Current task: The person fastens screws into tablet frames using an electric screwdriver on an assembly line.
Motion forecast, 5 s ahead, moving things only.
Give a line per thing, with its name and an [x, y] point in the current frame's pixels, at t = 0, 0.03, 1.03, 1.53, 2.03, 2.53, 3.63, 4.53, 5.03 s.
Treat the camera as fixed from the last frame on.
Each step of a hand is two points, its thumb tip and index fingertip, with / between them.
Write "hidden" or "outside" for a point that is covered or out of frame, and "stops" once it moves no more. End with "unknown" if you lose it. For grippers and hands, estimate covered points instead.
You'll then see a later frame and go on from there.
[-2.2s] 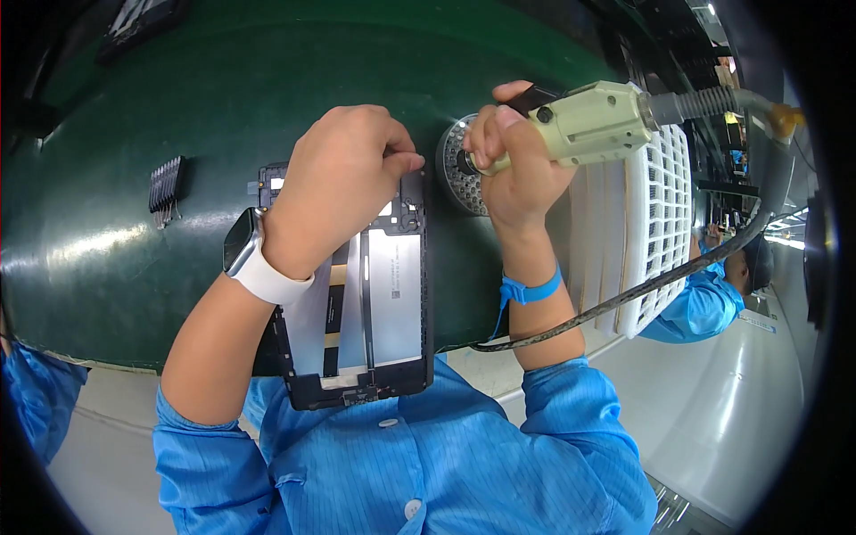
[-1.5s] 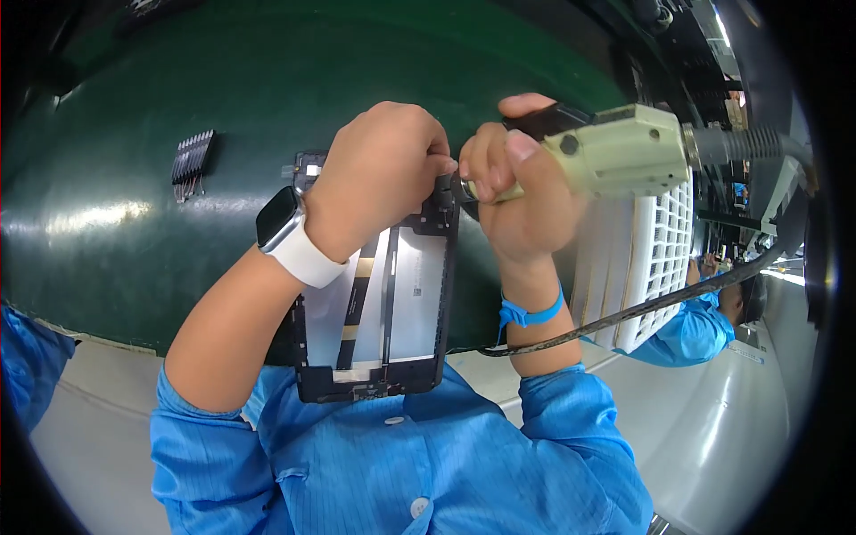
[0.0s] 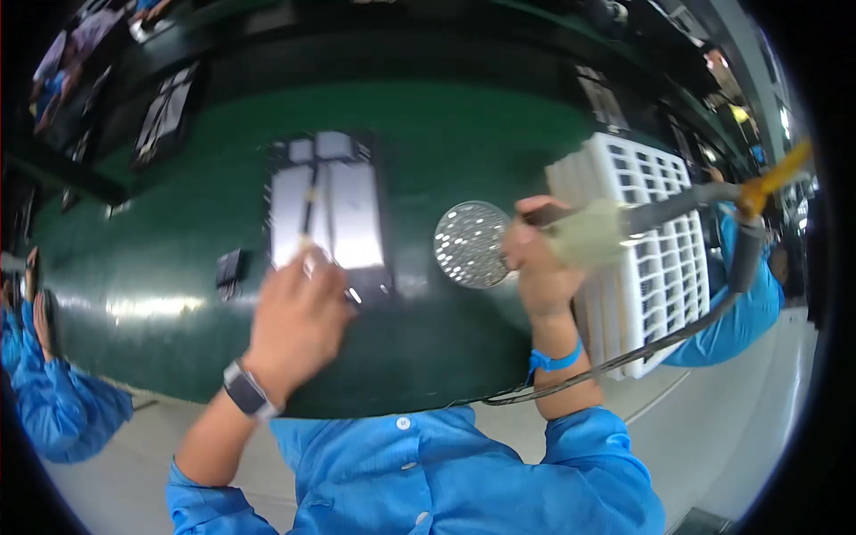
pale green electric screwdriver: [586, 234] [582, 238] [605, 214] [623, 218] [563, 204] [553, 208] [583, 224] [502, 184] [504, 184]
black tablet frame with silver panel: [325, 214] [321, 189] [254, 90] stops
black tablet frame with silver panel: [598, 96] [598, 96] [598, 96] [537, 74] [353, 252] [364, 262] [367, 268] [377, 338] [375, 337]
small black flat part: hidden hidden hidden hidden hidden [229, 261] [390, 168] [420, 262] [419, 264]
left hand: [354, 328]/[350, 300] [341, 291]/[336, 262] [579, 148]/[577, 115] [501, 63]/[489, 55] [294, 333]/[280, 288] [231, 268]/[223, 236] [406, 172]/[397, 158] [409, 244]/[414, 246] [410, 245]/[413, 244]
right hand: [525, 234]/[536, 208] [515, 236]/[528, 210] [541, 220]/[555, 197] [543, 215]/[567, 192] [494, 208]/[501, 184] [494, 210]/[500, 194] [507, 222]/[520, 192] [437, 197]/[435, 178] [446, 197]/[445, 178]

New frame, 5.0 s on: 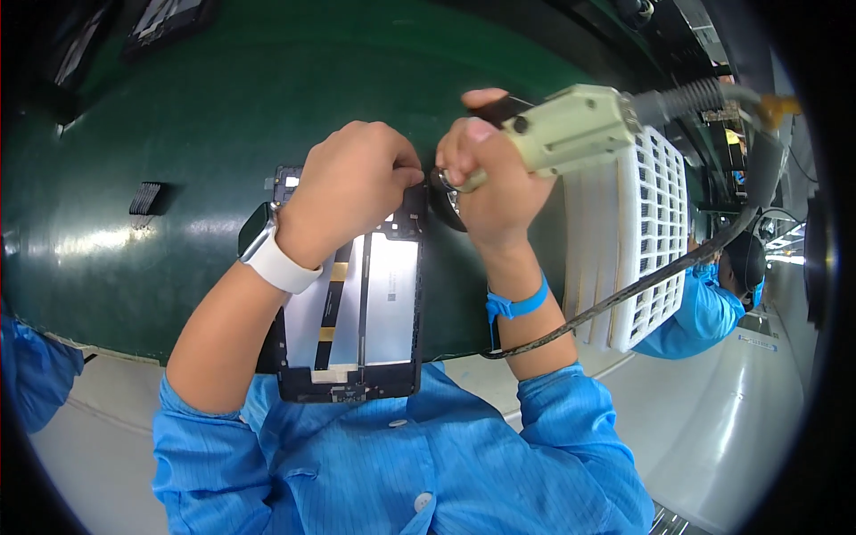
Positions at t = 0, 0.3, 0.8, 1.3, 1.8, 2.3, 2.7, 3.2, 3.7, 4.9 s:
pale green electric screwdriver: [568, 130] [593, 146] [580, 134] [568, 161] [544, 165] [613, 181] [575, 127] stops
black tablet frame with silver panel: [350, 278] [351, 281] [348, 281] [351, 278] [343, 280] [349, 269] outside outside stops
white foam tray with cardboard backing: [653, 230] [653, 230] [653, 230] [653, 230] [653, 230] [653, 230] [653, 230] [653, 230] [646, 232] [620, 321]
left hand: [406, 173]/[408, 172] [407, 174]/[407, 172] [407, 172]/[404, 169] [410, 170]/[408, 174] [403, 173]/[401, 171] [338, 393]/[353, 357] [315, 52]/[331, 22] [163, 130]/[154, 84] [232, 112]/[230, 74] [593, 361]/[611, 290]
right hand: [478, 125]/[481, 103] [518, 125]/[520, 105] [502, 118]/[506, 103] [472, 159]/[469, 123] [443, 163]/[448, 132] [506, 161]/[525, 120] [583, 247]/[630, 200] [667, 310]/[686, 308] [654, 319]/[664, 316] [647, 379]/[650, 368]

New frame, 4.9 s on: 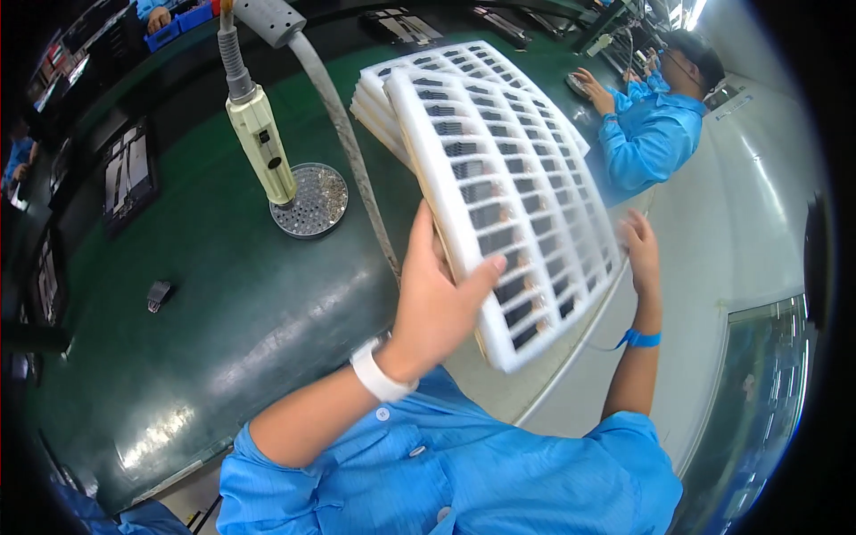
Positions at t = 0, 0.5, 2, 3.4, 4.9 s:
white foam tray with cardboard backing: [511, 207] [508, 228] [196, 454] [296, 292] [280, 310]
left hand: [503, 263]/[466, 194] [576, 426]/[562, 350] outside/[207, 534] [375, 373]/[332, 346] [208, 271]/[158, 269]
right hand: [629, 223]/[626, 211] [617, 155]/[593, 158] [258, 420]/[241, 396] [376, 192]/[357, 178] [369, 286]/[337, 249]

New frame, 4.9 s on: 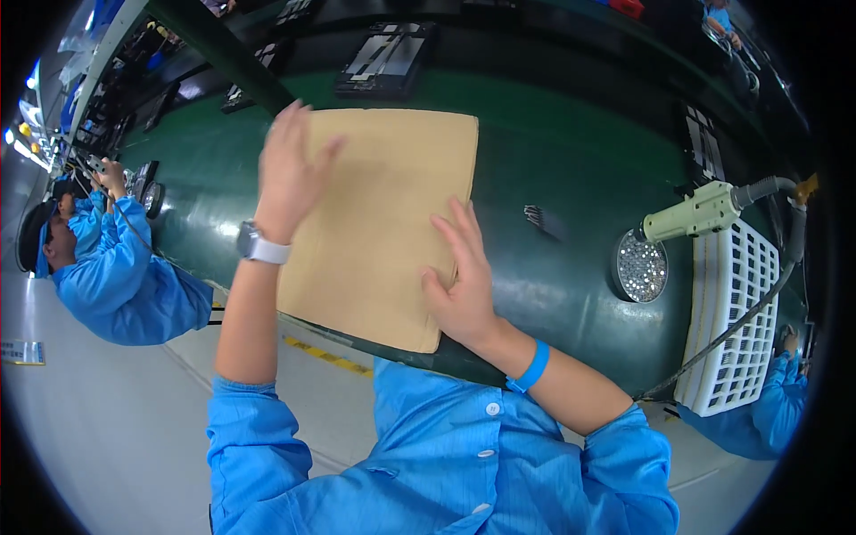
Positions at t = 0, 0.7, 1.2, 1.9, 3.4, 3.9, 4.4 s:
white foam tray with cardboard backing: [377, 225] [352, 227] [368, 230] [358, 239] [356, 229] [349, 229] [358, 186]
left hand: [337, 145]/[307, 114] [390, 275]/[370, 221] [280, 244]/[247, 220] [356, 102]/[332, 90] [253, 194]/[260, 191] [234, 204]/[249, 185] [121, 183]/[159, 131]
right hand: [435, 271]/[435, 218] [427, 283]/[437, 216] [444, 287]/[452, 220] [434, 294]/[434, 234] [426, 284]/[438, 219] [441, 261]/[472, 189] [564, 159]/[566, 136]

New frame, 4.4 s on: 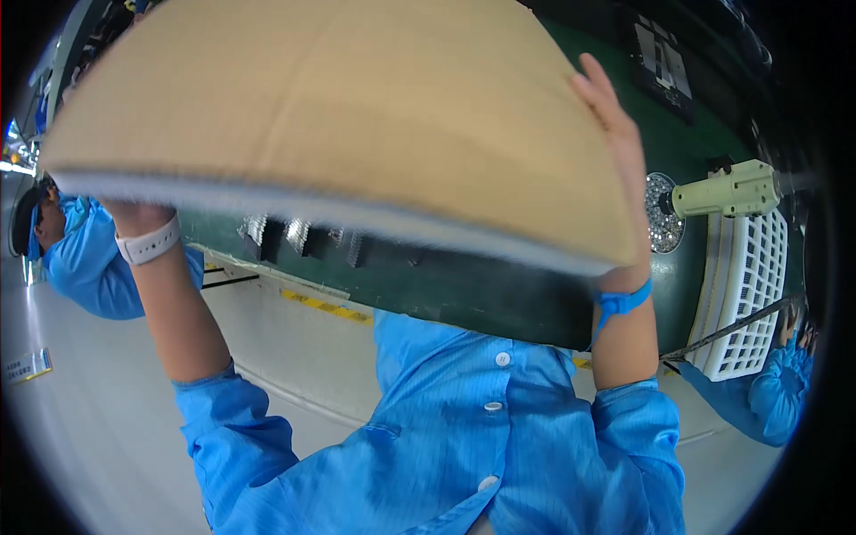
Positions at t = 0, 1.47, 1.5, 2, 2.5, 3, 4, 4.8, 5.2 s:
white foam tray with cardboard backing: [341, 120] [135, 398] [134, 404] [307, 313] [313, 238] hidden hidden hidden hidden
batch of small black flat parts: [301, 238] [301, 238] [301, 238] [301, 238] [301, 238] [301, 238] [321, 153] [325, 154] [315, 152]
left hand: [83, 153]/[118, 91] [166, 408]/[168, 397] [178, 418]/[180, 407] [323, 351]/[323, 346] [346, 307]/[358, 313] [248, 325]/[247, 323] [265, 167]/[229, 146] [320, 98]/[300, 67] [366, 207]/[336, 154]
right hand: [575, 82]/[573, 63] [433, 291]/[419, 274] [427, 295]/[411, 278] [436, 269]/[432, 257] [408, 273]/[402, 265] [425, 271]/[416, 260] [372, 136]/[391, 76] [373, 101]/[367, 71] [362, 96]/[353, 64]

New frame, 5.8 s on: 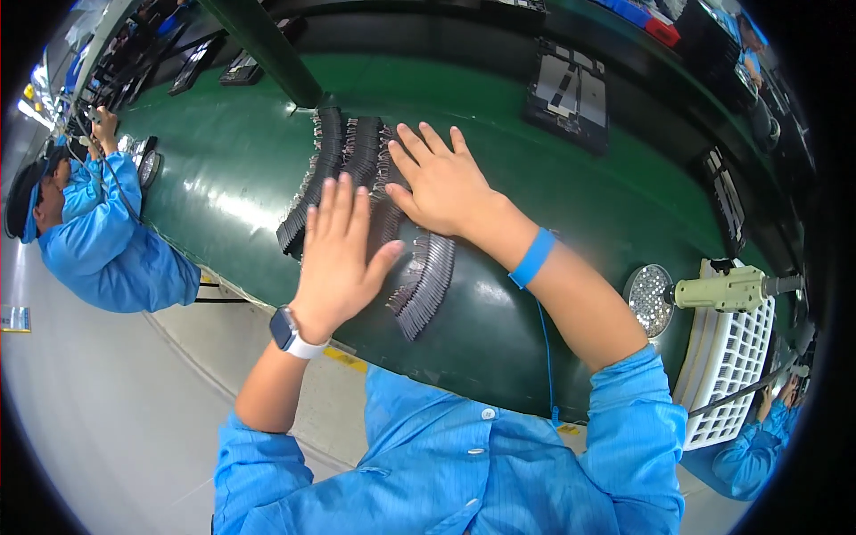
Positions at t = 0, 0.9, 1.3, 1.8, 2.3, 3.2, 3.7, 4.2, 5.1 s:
pale green electric screwdriver: [722, 290] [722, 290] [722, 290] [722, 290] [722, 290] [722, 290] [722, 290] [722, 290] [761, 329]
stacked black tablet frames: [570, 91] [570, 91] [570, 91] [570, 91] [570, 91] [570, 91] [543, 67] [567, 91] [686, 240]
batch of small black flat parts: [368, 214] [379, 219] [379, 219] [383, 216] [329, 203] [309, 184] stops
left hand: [390, 243]/[359, 188] [352, 149]/[338, 113] [348, 169]/[343, 132] [403, 232]/[382, 174] [343, 218]/[324, 170] [434, 54]/[422, 60] [489, 86]/[445, 56] [484, 79]/[481, 81] [630, 261]/[632, 227]
right hand: [395, 186]/[396, 141] [402, 247]/[401, 191] [394, 259]/[393, 201] [423, 229]/[421, 178] [358, 211]/[354, 167] [527, 342]/[525, 321] [514, 353]/[514, 336] [722, 455]/[731, 445] [730, 314]/[753, 297]

